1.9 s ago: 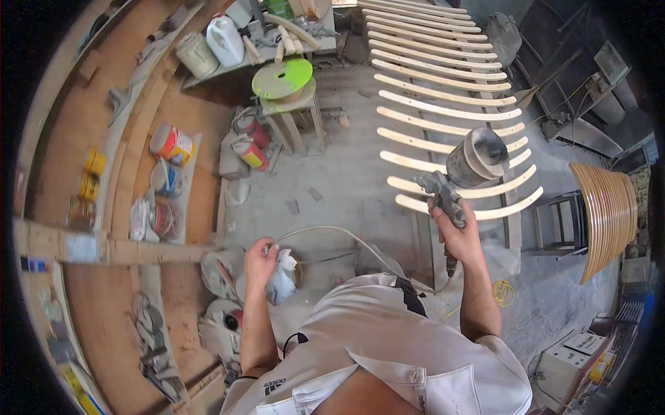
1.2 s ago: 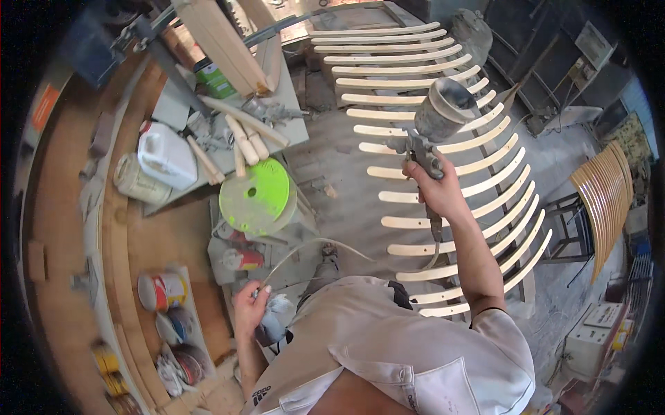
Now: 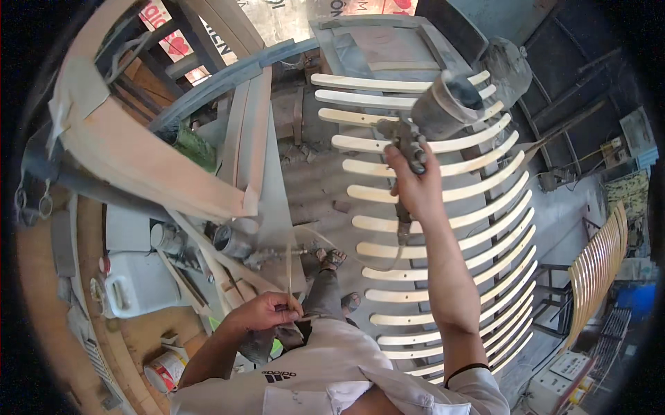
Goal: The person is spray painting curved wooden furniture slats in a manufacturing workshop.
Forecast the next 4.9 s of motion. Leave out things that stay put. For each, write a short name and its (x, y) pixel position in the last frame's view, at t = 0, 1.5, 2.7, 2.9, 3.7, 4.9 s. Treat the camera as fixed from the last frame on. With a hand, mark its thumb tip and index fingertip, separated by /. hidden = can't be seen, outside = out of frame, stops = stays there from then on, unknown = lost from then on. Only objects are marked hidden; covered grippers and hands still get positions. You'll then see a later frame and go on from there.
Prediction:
metal spray gun with paint cup: (418, 129) (518, 80) (374, 245) (367, 199) (374, 65) (519, 74)
thin beige air hose: (312, 232) (424, 165) (363, 355) (352, 326) (384, 205) (453, 177)
gray cloth rag: (289, 334) hidden (350, 377) (349, 349) (349, 305) hidden
left hand: (296, 318)/(300, 317) (311, 255)/(315, 249) (359, 339)/(370, 316) (356, 305)/(369, 291) (380, 284)/(378, 286) (364, 272)/(371, 272)
right hand: (391, 151)/(393, 148) (503, 81)/(506, 86) (306, 295)/(314, 269) (313, 256)/(318, 230) (358, 80)/(362, 80) (501, 73)/(504, 77)

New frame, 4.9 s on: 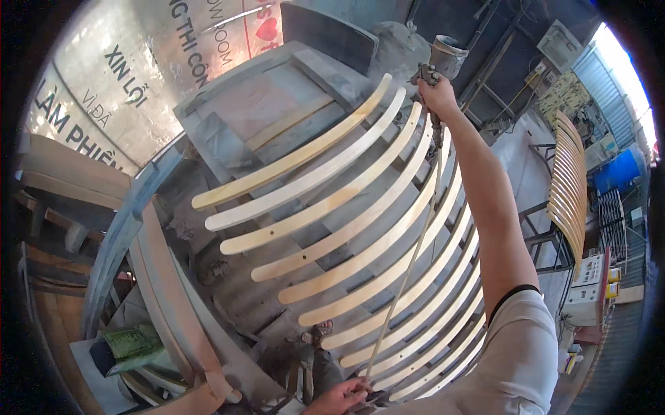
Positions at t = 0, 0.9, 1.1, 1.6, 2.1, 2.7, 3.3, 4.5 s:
metal spray gun with paint cup: (436, 71) (426, 192) (358, 248) (380, 232) (460, 133) (461, 104) (386, 238) (454, 143)
thin beige air hose: (410, 268) (348, 362) (321, 384) (340, 376) (386, 315) (389, 283) (332, 385) (388, 312)
left hand: (362, 392)/(368, 384) outside outside outside (338, 405)/(346, 402) (346, 394)/(352, 399) outside (328, 403)/(336, 395)
right hand: (413, 80)/(418, 82) (407, 234)/(409, 230) (343, 293)/(344, 283) (366, 269)/(368, 262) (443, 145)/(444, 147) (443, 111)/(444, 111) (365, 272)/(367, 267) (438, 155)/(439, 159)

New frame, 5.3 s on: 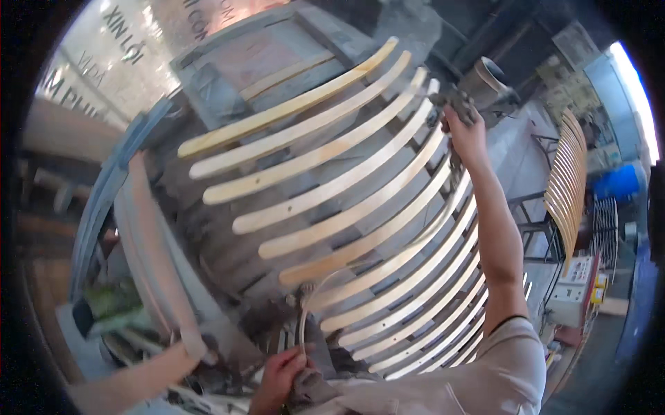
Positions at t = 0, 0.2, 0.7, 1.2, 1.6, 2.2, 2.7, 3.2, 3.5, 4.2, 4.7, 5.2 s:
metal spray gun with paint cup: (463, 100) (412, 154) (294, 234) (450, 172) (482, 129) (495, 105) (413, 202) (373, 246) (462, 173) (502, 107) (507, 195) (382, 312)
thin beige air hose: (366, 259) (333, 316) (305, 354) (368, 311) (399, 267) (388, 270) (339, 369) (341, 382) (382, 331) (427, 273) (410, 349) (345, 405)
gray cloth rag: (312, 387) (312, 403) outside (316, 402) (320, 389) (332, 392) outside outside outside (353, 404) outside outside
left hand: (305, 355)/(315, 348) (298, 375)/(306, 363) (288, 392)/(294, 380) (304, 372)/(311, 361) (317, 359)/(325, 350) (331, 364)/(337, 366) (313, 406)/(317, 393) outside/(313, 407) (323, 400)/(329, 389) (357, 383)/(360, 384) outside/(338, 403) outside
right hand: (448, 99)/(449, 106) (395, 183)/(396, 184) (289, 278)/(288, 259) (430, 192)/(432, 188) (465, 134)/(465, 137) (475, 107)/(475, 110) (388, 235)/(391, 220) (357, 274)/(357, 256) (442, 191)/(441, 191) (484, 105)/(488, 105) (487, 210)/(486, 209) (365, 340)/(366, 323)

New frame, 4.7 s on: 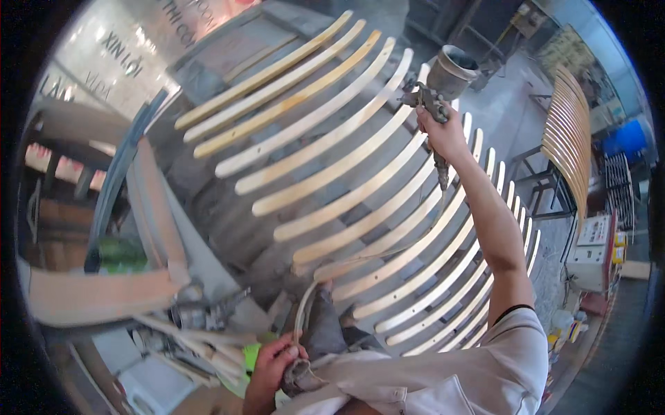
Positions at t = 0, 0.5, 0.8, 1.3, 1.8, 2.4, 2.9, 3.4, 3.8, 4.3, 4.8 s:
metal spray gun with paint cup: (436, 93) (301, 190) (313, 178) (424, 103) (446, 51) (423, 95) (312, 219) (418, 169) (453, 118) (467, 72) (455, 105)
thin beige air hose: (359, 255) (293, 322) (296, 312) (342, 241) (358, 182) (331, 243) (306, 343) (337, 303) (371, 240) (393, 194) (382, 258)
gray cloth rag: (301, 378) (300, 404) (295, 400) (275, 368) (282, 317) (281, 361) (306, 411) (306, 399) (300, 365) (318, 331) (316, 375)
left hand: (295, 352)/(301, 335) (281, 379)/(280, 360) (274, 375)/(274, 356) (271, 337)/(279, 320) (289, 293)/(297, 286) (273, 331)/(274, 312) (282, 389)/(272, 368) (292, 371)/(286, 347) (297, 335)/(296, 309) (322, 307)/(325, 292) (307, 348)/(304, 323)
right hand: (418, 110)/(422, 113) (291, 224)/(293, 210) (307, 211)/(307, 198) (407, 114)/(410, 120) (427, 53)/(429, 59) (407, 112)/(410, 120) (308, 252)/(310, 242) (401, 189)/(404, 187) (438, 126)/(438, 129) (452, 72)/(452, 76) (441, 116)/(443, 122)

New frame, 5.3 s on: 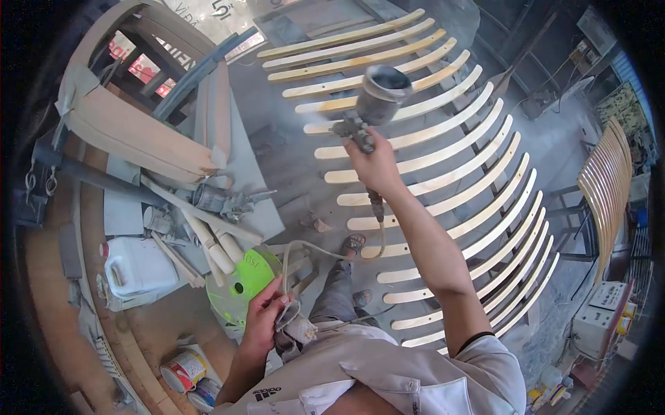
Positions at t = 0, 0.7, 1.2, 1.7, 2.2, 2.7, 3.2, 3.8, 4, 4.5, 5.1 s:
metal spray gun with paint cup: (364, 122) (480, 147) (514, 107) (519, 85) (454, 130) (369, 176) (476, 174) (519, 133) (528, 117) (526, 131) (391, 208)
thin beige air hose: (322, 250) (383, 228) (431, 174) (434, 159) (365, 223) (326, 277) (381, 253) (441, 198) (448, 179) (429, 194) (338, 302)
gray cloth rag: (295, 330) (294, 311) (314, 263) (329, 257) (303, 310) (291, 348) (299, 332) (315, 270) (336, 256) (317, 290) (300, 359)
left hand: (285, 299)/(283, 277) (299, 278)/(306, 256) (324, 239)/(332, 225) (338, 236)/(342, 227) (303, 279)/(307, 258) (286, 317)/(285, 295) (302, 299)/(307, 276) (327, 245)/(335, 230) (344, 233)/(353, 227) (321, 262)/(329, 247) (291, 331)/(290, 310)
right hand: (348, 143)/(356, 136) (464, 154)/(464, 159) (501, 107)/(501, 112) (505, 83)/(507, 88) (436, 143)/(439, 148) (359, 197)/(362, 190) (459, 184)/(460, 184) (507, 133)/(507, 134) (515, 113)/(516, 115) (510, 127)/(509, 131) (377, 230)/(381, 223)

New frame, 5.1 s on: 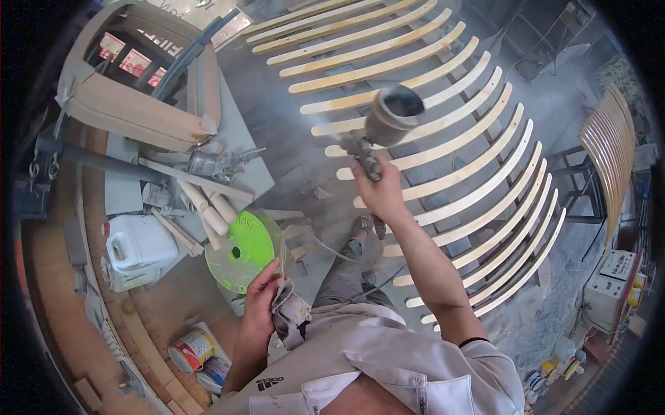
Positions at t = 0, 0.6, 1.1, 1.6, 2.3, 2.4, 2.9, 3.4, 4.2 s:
metal spray gun with paint cup: (370, 143) (459, 156) (513, 117) (529, 78) (484, 164) (458, 173) (424, 153) (514, 129) (434, 225)
thin beige air hose: (324, 245) (367, 237) (425, 181) (447, 139) (382, 239) (364, 259) (360, 262) (412, 226) (369, 313)
gray cloth rag: (290, 313) (296, 312) (304, 256) (333, 218) (305, 316) (302, 329) (296, 340) (304, 321) (317, 369)
left hand: (279, 282)/(279, 261) (293, 278)/(298, 256) (312, 227)/(321, 208) (341, 201)/(347, 205) (303, 284)/(306, 263) (297, 297)/(298, 276) (289, 306)/(289, 284) (304, 291)/(306, 270) (311, 345)/(311, 325)
right hand: (358, 165)/(362, 159) (440, 171)/(443, 167) (498, 119)/(498, 122) (516, 73)/(518, 76) (466, 170)/(465, 174) (439, 185)/(439, 188) (409, 167)/(410, 163) (498, 130)/(501, 130) (416, 245)/(420, 236)

